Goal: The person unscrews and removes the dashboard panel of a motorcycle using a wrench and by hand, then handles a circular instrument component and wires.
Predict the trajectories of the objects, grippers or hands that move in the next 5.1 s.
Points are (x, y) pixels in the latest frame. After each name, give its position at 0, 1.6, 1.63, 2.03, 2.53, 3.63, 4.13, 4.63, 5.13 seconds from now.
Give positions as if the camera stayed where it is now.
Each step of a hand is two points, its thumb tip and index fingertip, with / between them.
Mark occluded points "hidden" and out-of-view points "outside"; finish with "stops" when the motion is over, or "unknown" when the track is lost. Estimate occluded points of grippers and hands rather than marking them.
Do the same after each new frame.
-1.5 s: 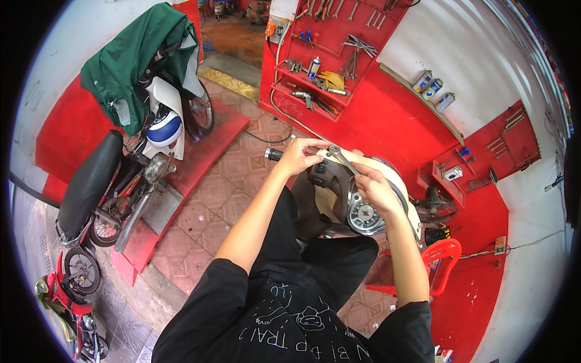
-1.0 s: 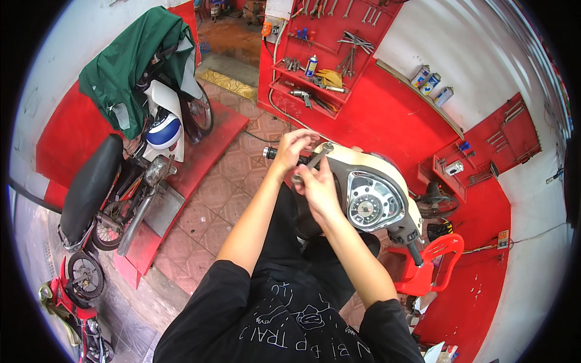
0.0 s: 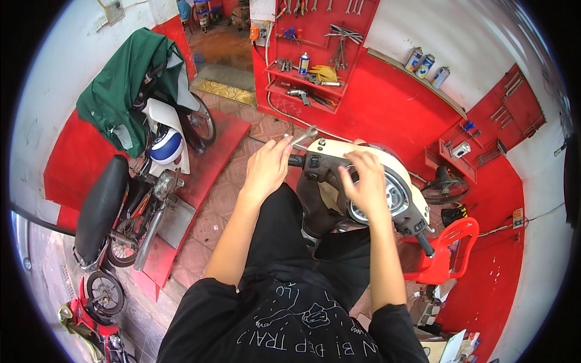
silver open-end wrench: (298, 140) (293, 134) (291, 137) (307, 151) (308, 154) (299, 117) (307, 154) (309, 153) (303, 132)
left hand: (289, 147)/(289, 140) (283, 137)/(287, 129) (283, 142)/(287, 132) (304, 161)/(302, 150) (309, 161)/(305, 153) (288, 121)/(299, 115) (303, 163)/(303, 151) (310, 160)/(309, 149) (293, 130)/(304, 126)
right hand: (340, 172)/(346, 158) (342, 153)/(352, 154) stops

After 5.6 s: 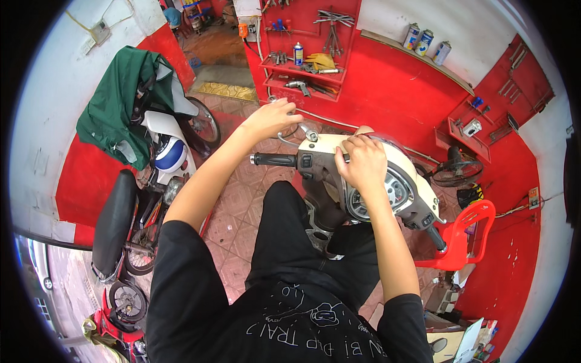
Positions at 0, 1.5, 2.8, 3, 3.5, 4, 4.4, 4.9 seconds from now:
silver open-end wrench: (297, 122) (300, 151) (303, 102) (290, 101) (297, 150) (294, 144) (302, 115) (282, 116)
left hand: (285, 123)/(297, 120) (301, 160)/(295, 149) (293, 105)/(300, 101) (284, 108)/(284, 104) (294, 158)/(293, 144) (287, 150)/(295, 138) (299, 122)/(306, 118) (275, 123)/(280, 110)

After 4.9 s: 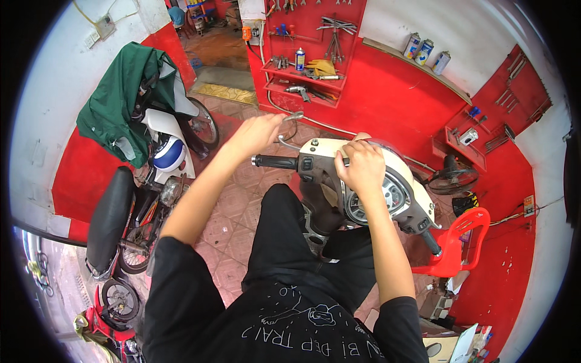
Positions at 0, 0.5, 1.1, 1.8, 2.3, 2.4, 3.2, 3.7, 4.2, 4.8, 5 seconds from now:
silver open-end wrench: (284, 120) (297, 152) (297, 150) (301, 116) (289, 153) (292, 153) (292, 135) (303, 110) (290, 149) (297, 148) (290, 134)
left hand: (276, 127)/(282, 114) (296, 159)/(296, 144) (295, 156)/(298, 145) (290, 117)/(299, 114) (288, 159)/(291, 145) (292, 158)/(295, 147) (287, 142)/(300, 131) (295, 116)/(303, 112) (286, 158)/(290, 142) (296, 151)/(302, 140) (285, 139)/(295, 131)

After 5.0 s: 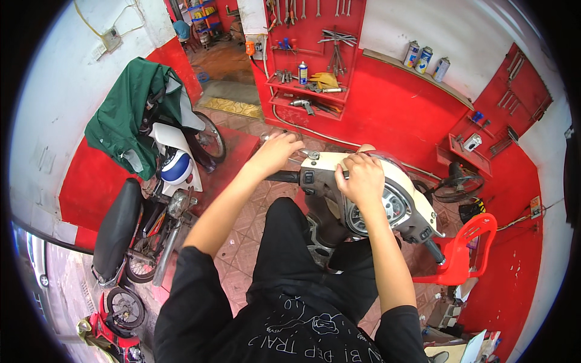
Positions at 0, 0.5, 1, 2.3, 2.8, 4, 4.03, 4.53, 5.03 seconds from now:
left hand: (289, 153)/(299, 145) (298, 153)/(300, 146) (308, 143)/(298, 144) (293, 148)/(290, 144) (290, 147)/(289, 142) (285, 147)/(291, 141) (285, 147)/(292, 141) (292, 143)/(294, 142) (291, 145)/(290, 143)
right hand: (341, 165)/(348, 166) (342, 165)/(350, 166) (340, 167)/(349, 166) (328, 149)/(332, 152) (277, 181)/(278, 166) (274, 175)/(276, 179) stops

